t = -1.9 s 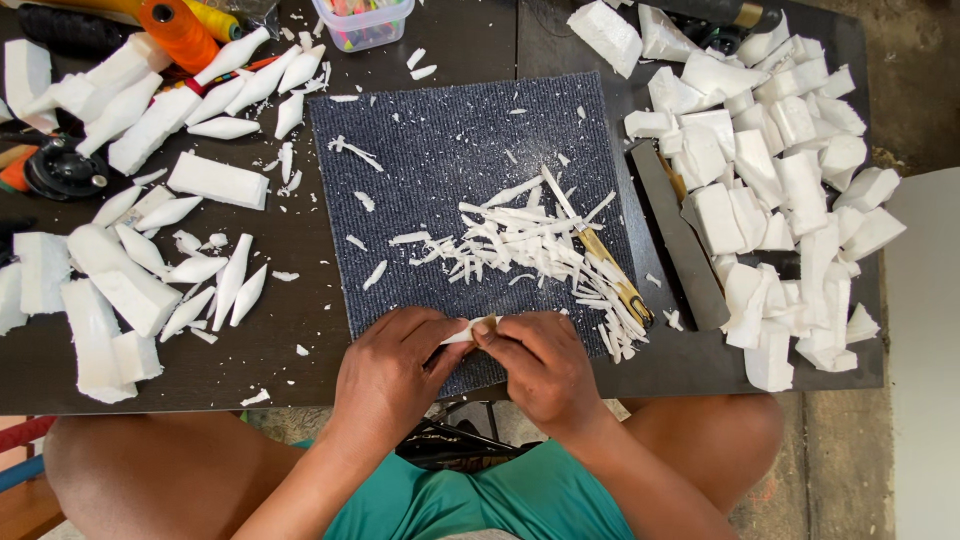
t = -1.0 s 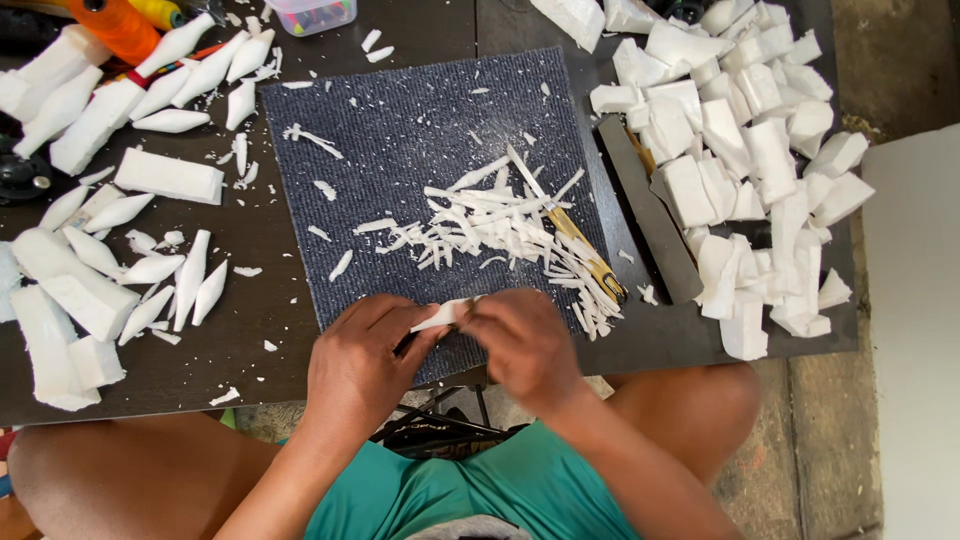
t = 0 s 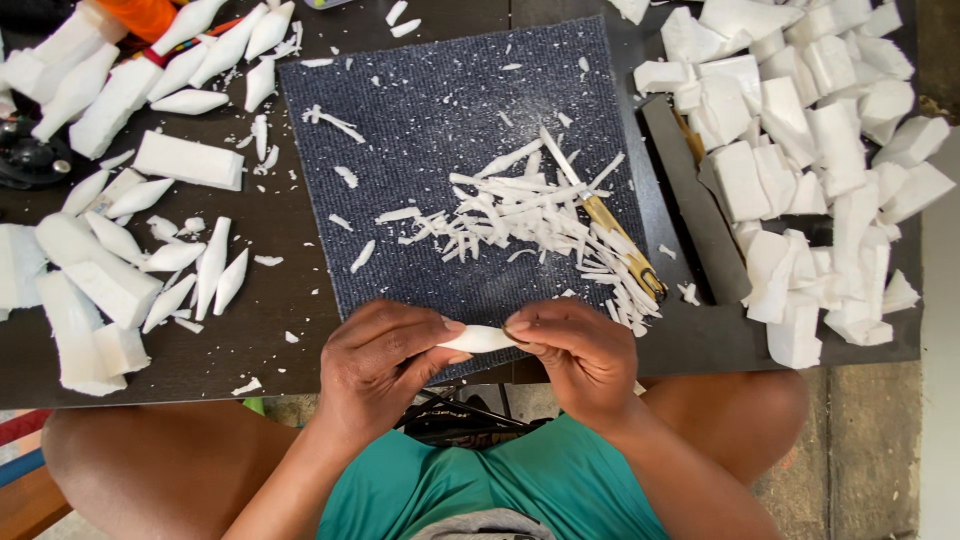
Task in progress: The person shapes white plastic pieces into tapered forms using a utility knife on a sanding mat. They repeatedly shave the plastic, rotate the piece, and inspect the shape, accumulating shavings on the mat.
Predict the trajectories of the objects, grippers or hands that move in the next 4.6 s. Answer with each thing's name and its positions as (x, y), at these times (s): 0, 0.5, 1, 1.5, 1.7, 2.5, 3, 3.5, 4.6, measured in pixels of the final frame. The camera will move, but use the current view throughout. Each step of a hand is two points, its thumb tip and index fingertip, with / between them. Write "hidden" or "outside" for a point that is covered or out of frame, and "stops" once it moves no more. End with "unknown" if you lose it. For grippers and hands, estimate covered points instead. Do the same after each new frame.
tapered white foam piece: (478, 339) (481, 347) (480, 345) (481, 344) (481, 345) (479, 349) (477, 336) (474, 308) (462, 316)
small brown sandpaper scrap: (518, 330) (524, 347) (524, 347) (528, 349) (528, 349) (531, 344) (517, 315) (516, 290) (478, 309)
left hand: (462, 347)/(461, 329) (464, 356)/(460, 332) (456, 348)/(454, 334) (455, 344)/(453, 333) (459, 349)/(454, 332) (465, 366)/(458, 333) (459, 358)/(460, 320) (461, 328)/(459, 304) (460, 325)/(456, 315)
right hand: (522, 333)/(514, 324) (534, 353)/(527, 349) (530, 350)/(526, 350) (535, 354)/(529, 349) (538, 351)/(532, 349) (538, 347)/(533, 341) (528, 324)/(518, 311) (524, 305)/(518, 282) (496, 311)/(477, 312)

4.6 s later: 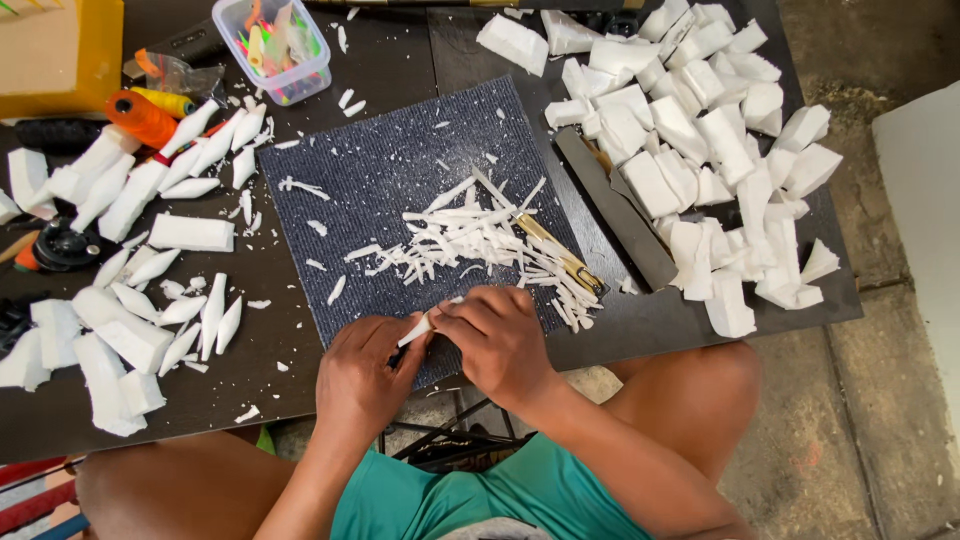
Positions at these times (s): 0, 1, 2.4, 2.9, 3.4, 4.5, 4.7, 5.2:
tapered white foam piece: (422, 326) (427, 318) (420, 317) (420, 320) (397, 326) (410, 327) stops
small brown sandpaper scrap: (434, 318) (455, 297) (443, 306) (440, 311) (429, 323) (427, 317) (431, 317) (443, 307)
left hand: (421, 334)/(416, 325) (418, 333)/(413, 320) (416, 331)/(412, 314) (413, 333)/(415, 322) (393, 333)/(388, 311) (413, 338)/(408, 318) stops
right hand: (449, 318)/(434, 320) (464, 295)/(450, 298) (468, 308)/(441, 314) (459, 312)/(439, 319) (447, 315)/(429, 322) (448, 321)/(433, 328) (449, 323)/(431, 330) (467, 314)/(435, 309)

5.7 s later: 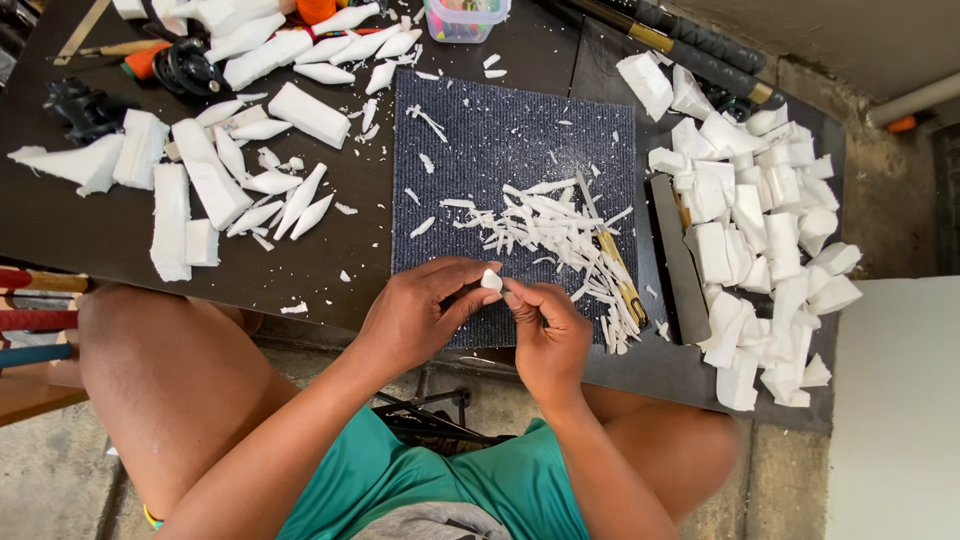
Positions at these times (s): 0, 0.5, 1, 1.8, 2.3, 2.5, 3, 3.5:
left hand: (494, 292)/(496, 266) (484, 291)/(487, 261) (469, 296)/(486, 253) (461, 294)/(491, 262) (469, 308)/(468, 259) (482, 311)/(484, 249) (492, 320)/(495, 253) (472, 306)/(476, 272)
right hand: (510, 292)/(506, 285) (507, 290)/(499, 275) (496, 295)/(490, 288) (505, 291)/(508, 274) (494, 297)/(496, 278) (502, 289)/(501, 275) (505, 295)/(506, 280) (496, 312)/(497, 300)

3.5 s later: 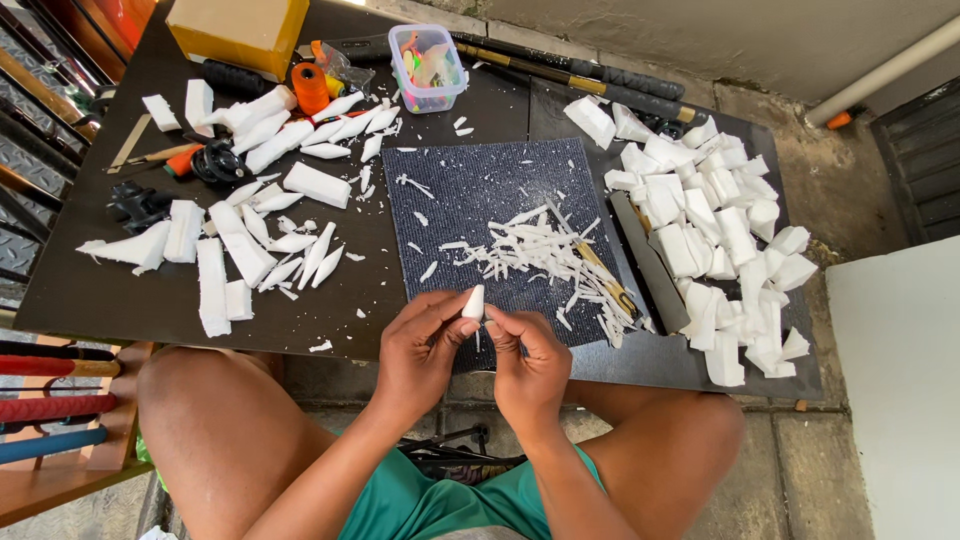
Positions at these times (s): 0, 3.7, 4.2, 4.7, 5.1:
tapered white foam piece: (474, 305) hidden hidden (351, 226) (351, 226)
white foam block: (699, 133) (739, 120) (794, 92) (652, 239) (510, 295)
right hand: (493, 322)/(491, 310) (703, 139)/(718, 111) (780, 108)/(764, 103) (672, 248)/(606, 258) (603, 314)/(602, 285)

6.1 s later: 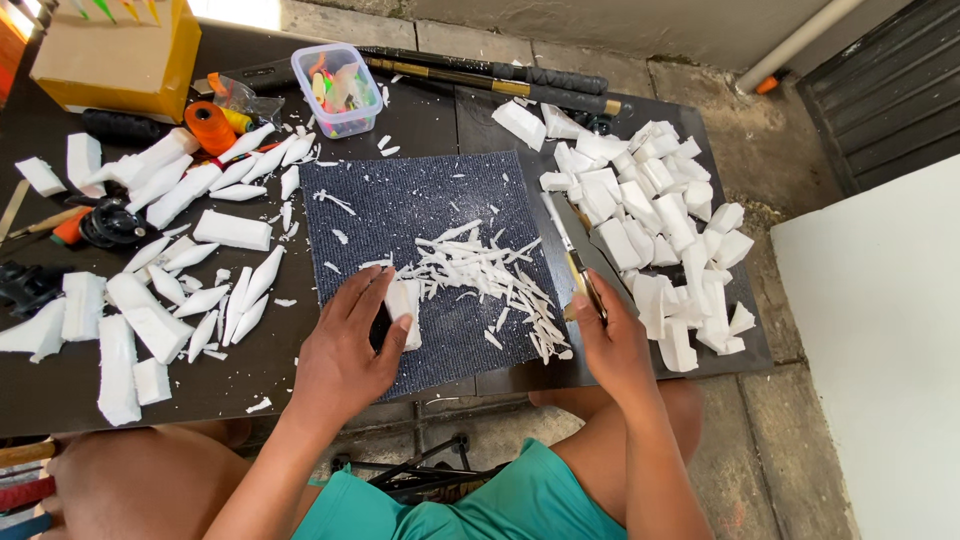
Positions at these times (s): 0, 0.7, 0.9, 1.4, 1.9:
yellow-handled utility knife: (578, 264) (449, 368) (448, 366) (447, 364) (444, 347)
white foam block: (402, 310) (414, 328) stops
left hand: (403, 315)/(394, 271) (409, 323)/(398, 302) stops
right hand: (587, 299)/(585, 269) (451, 415)/(452, 362) (454, 415)/(450, 362) (456, 428)/(450, 363) (465, 417)/(447, 349)

